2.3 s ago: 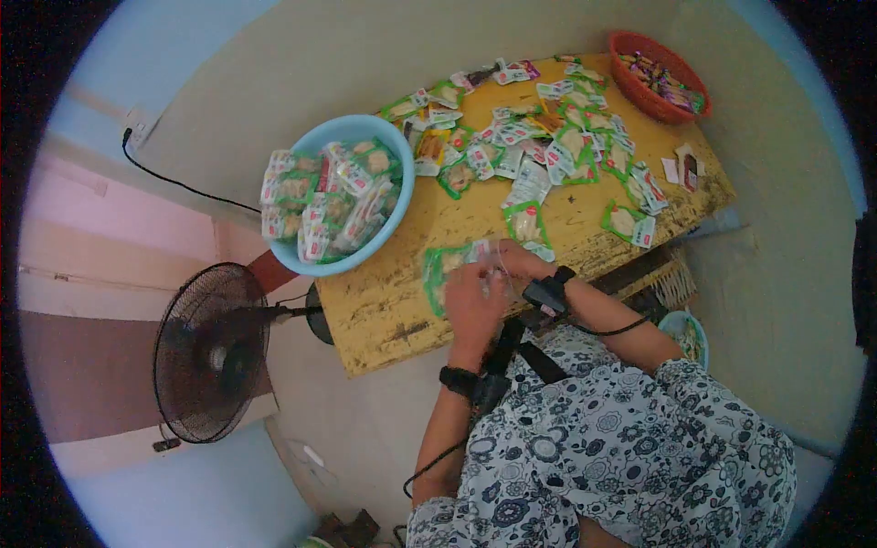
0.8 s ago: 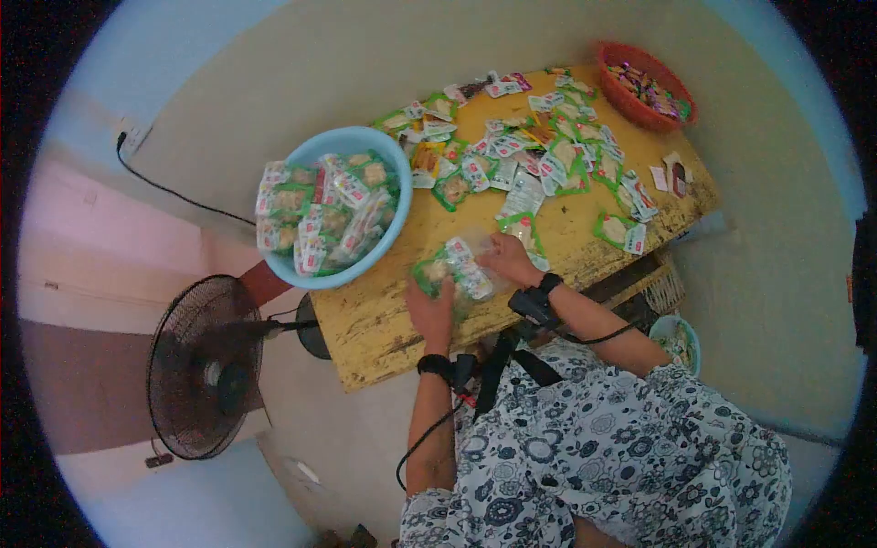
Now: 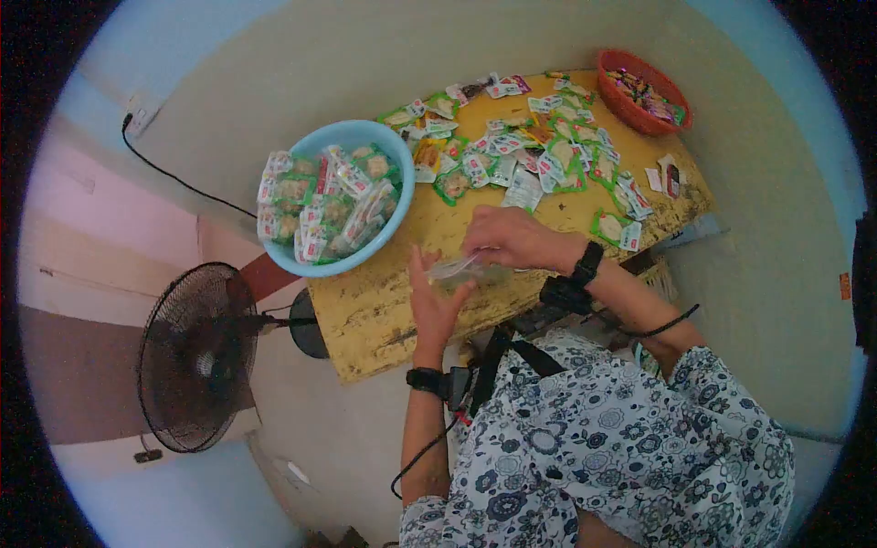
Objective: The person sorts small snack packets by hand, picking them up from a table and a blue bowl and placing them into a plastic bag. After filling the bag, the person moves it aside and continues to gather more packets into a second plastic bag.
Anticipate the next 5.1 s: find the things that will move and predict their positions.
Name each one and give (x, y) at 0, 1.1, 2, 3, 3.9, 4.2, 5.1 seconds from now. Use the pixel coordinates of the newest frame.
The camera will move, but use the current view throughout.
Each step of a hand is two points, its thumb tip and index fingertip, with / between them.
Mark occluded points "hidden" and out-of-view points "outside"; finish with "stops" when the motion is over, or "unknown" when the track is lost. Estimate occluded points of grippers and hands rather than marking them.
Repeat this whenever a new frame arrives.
clear plastic bag filled with green snack packets: (463, 274) (483, 260) (494, 256) (500, 253) (492, 255) (486, 253) (480, 252)
left hand: (474, 285)/(417, 247) (457, 273)/(449, 260) (439, 271)/(438, 263) (458, 250)/(447, 246) (439, 272)/(429, 265) (465, 277)/(455, 255) (451, 276)/(455, 272)
right hand: (479, 261)/(479, 253) (510, 233)/(507, 228) (518, 226)/(513, 221) (521, 218)/(520, 212) (525, 221)/(524, 215) (524, 219)/(518, 212) (515, 235)/(510, 244)

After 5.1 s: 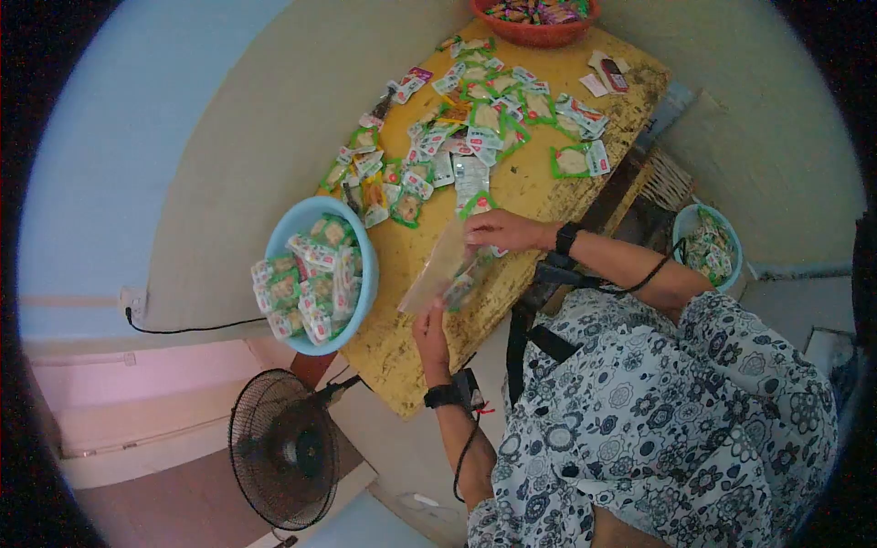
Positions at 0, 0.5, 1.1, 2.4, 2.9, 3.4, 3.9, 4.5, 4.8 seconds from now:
clear plastic bag filled with green snack packets: (449, 270) (442, 264) (453, 267) (459, 285) (358, 294) (251, 281) (271, 276) (282, 278) (282, 278)
left hand: (437, 303)/(441, 294) (424, 299)/(430, 296) (468, 283)/(438, 256) (455, 299)/(450, 291) (352, 316)/(350, 305) (256, 301)/(246, 298) (262, 283)/(235, 283) (351, 346)/(324, 343) (378, 369)/(355, 364)
right hand: (469, 240)/(471, 248) (461, 235)/(473, 237) (474, 256)/(481, 243) (455, 257)/(451, 245) (469, 222)/(454, 224) (535, 207)/(524, 204) (593, 217)/(587, 213) (577, 278)/(569, 268) (565, 306)/(555, 292)

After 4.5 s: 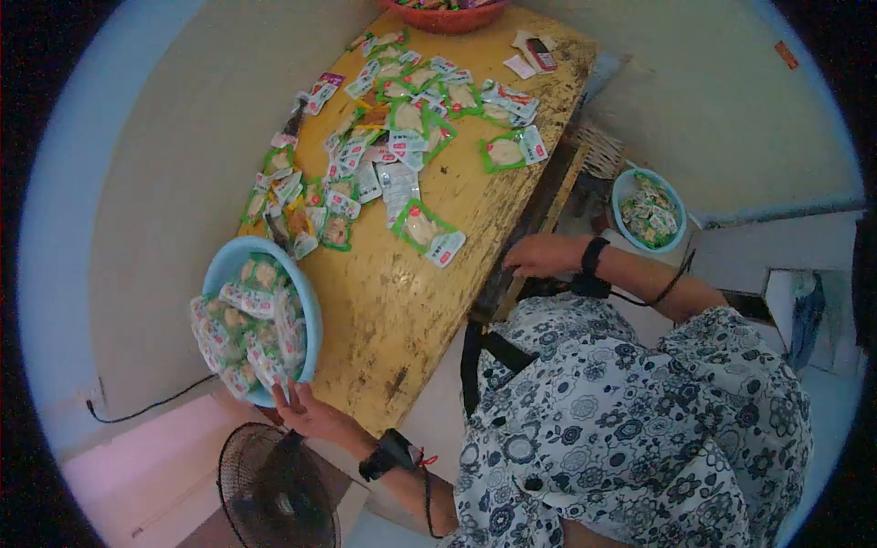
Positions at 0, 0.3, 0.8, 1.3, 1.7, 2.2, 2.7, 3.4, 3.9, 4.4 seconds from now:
clear plastic bag: hidden hidden (467, 273) (413, 262) (396, 296) (406, 307) (402, 297) (403, 313) (360, 356) (388, 327)
left hand: (299, 387)/(273, 387) (330, 405)/(308, 403) (387, 327)/(373, 313) (434, 284)/(420, 280) (390, 319)/(390, 317) (414, 321)/(409, 319) (420, 320)/(413, 330) (399, 333)/(394, 344) (388, 354)/(384, 370) (401, 323)/(400, 328)
right hand: (518, 276)/(509, 266) (510, 306)/(499, 291) (435, 240)/(434, 250) (415, 244)/(410, 252) (418, 279)/(415, 278) (414, 312)/(417, 304) (415, 322)/(416, 311) (423, 292)/(423, 288) (375, 360)/(368, 360) (394, 303)/(395, 303)

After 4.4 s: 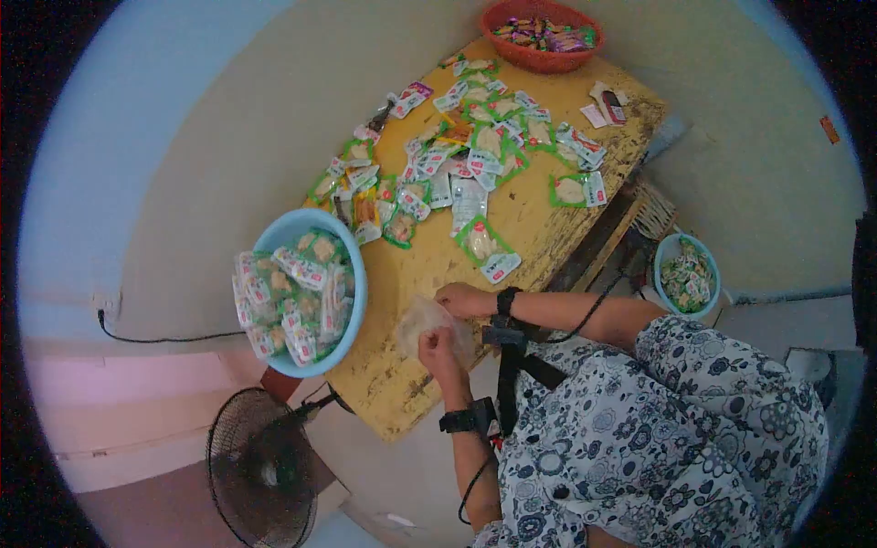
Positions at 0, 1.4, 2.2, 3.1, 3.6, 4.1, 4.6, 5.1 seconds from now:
clear plastic bag: (430, 330) (431, 308) (431, 313) (433, 295) (440, 320) (424, 312) stops
green and white snack packet: (404, 221) (393, 224) (459, 258) (459, 280) (445, 311) (424, 320) stops
left hand: (445, 329)/(443, 333) (452, 310)/(450, 306) (457, 306)/(457, 309) (464, 304)/(461, 293) (474, 301)/(473, 296) (459, 311)/(461, 312) stops
right hand: (440, 310)/(441, 310) (406, 218)/(391, 204) (472, 250)/(468, 238) (468, 283)/(473, 282) (468, 320)/(466, 319) (461, 316)/(456, 313) (416, 191)/(413, 178) (431, 218)/(402, 195)

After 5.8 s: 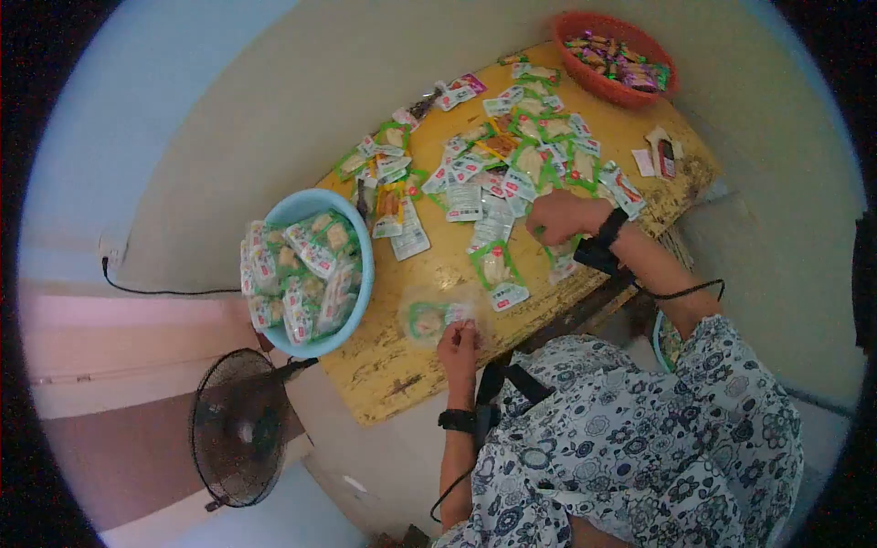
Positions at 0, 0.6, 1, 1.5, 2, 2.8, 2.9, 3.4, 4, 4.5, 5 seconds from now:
clear plastic bag: (440, 316) (452, 314) (445, 315) (449, 317) (452, 310) (463, 288) (467, 287) (463, 292) (465, 291) (459, 290) (426, 313)
green and white snack packet: (437, 319) (448, 318) (442, 321) (439, 324) (444, 322) (462, 305) (466, 305) (469, 308) (469, 309) (469, 305) (460, 316)
green and white snack packet: (555, 249) (553, 254) (545, 266) (501, 302) (464, 292) (460, 272) (463, 271) (459, 276) (450, 283) (445, 281) (439, 292)
left hand: (470, 324)/(473, 325) (485, 322)/(483, 320) (477, 325)/(470, 318) (482, 313)/(473, 307) (500, 308)/(495, 302) (456, 311)/(414, 286) (456, 312)/(417, 286) (459, 328)/(418, 298) (450, 322)/(416, 303) (449, 326)/(422, 303) (423, 326)/(416, 312)
right hand: (542, 240)/(538, 237) (563, 263)/(573, 237) (550, 272)/(552, 259) (510, 297)/(505, 290) (485, 288)/(478, 289) (477, 262)/(475, 256) (481, 255)/(478, 249) (483, 270)/(488, 267) (495, 283)/(510, 259) (480, 280)/(482, 268) (408, 332)/(415, 325)

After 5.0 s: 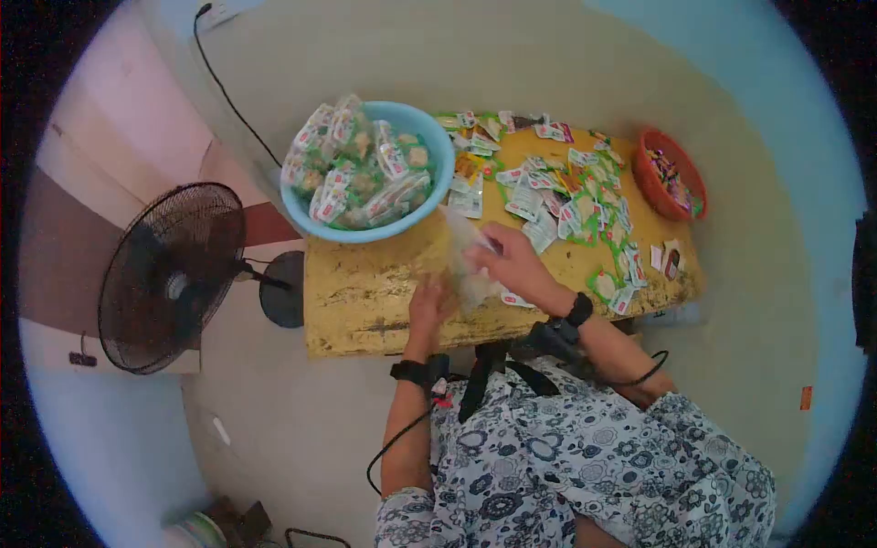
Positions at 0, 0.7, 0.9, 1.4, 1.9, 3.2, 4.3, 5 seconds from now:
clear plastic bag: (466, 263) (479, 282) (486, 281) (493, 278) (500, 270) (494, 272) (489, 277) (475, 279)
green and white snack packet: (481, 292) (464, 300) (480, 301) (486, 299) hidden hidden (467, 302) (458, 304)
green and white snack packet: hidden hidden hidden hidden hidden (584, 144) (546, 298) (546, 297)
left hand: (440, 284)/(430, 274) (448, 287)/(428, 265) (481, 298)/(472, 270) (491, 290)/(480, 263) (499, 287)/(488, 259) (493, 294)/(485, 257) (521, 306)/(508, 291) (524, 296)/(507, 290)
right hand: (470, 251)/(476, 252) (521, 285)/(529, 289) (520, 285)/(523, 289) (563, 269)/(562, 274) (601, 225)/(599, 229) (596, 145)/(587, 151) (569, 301)/(560, 295) (563, 297)/(556, 294)

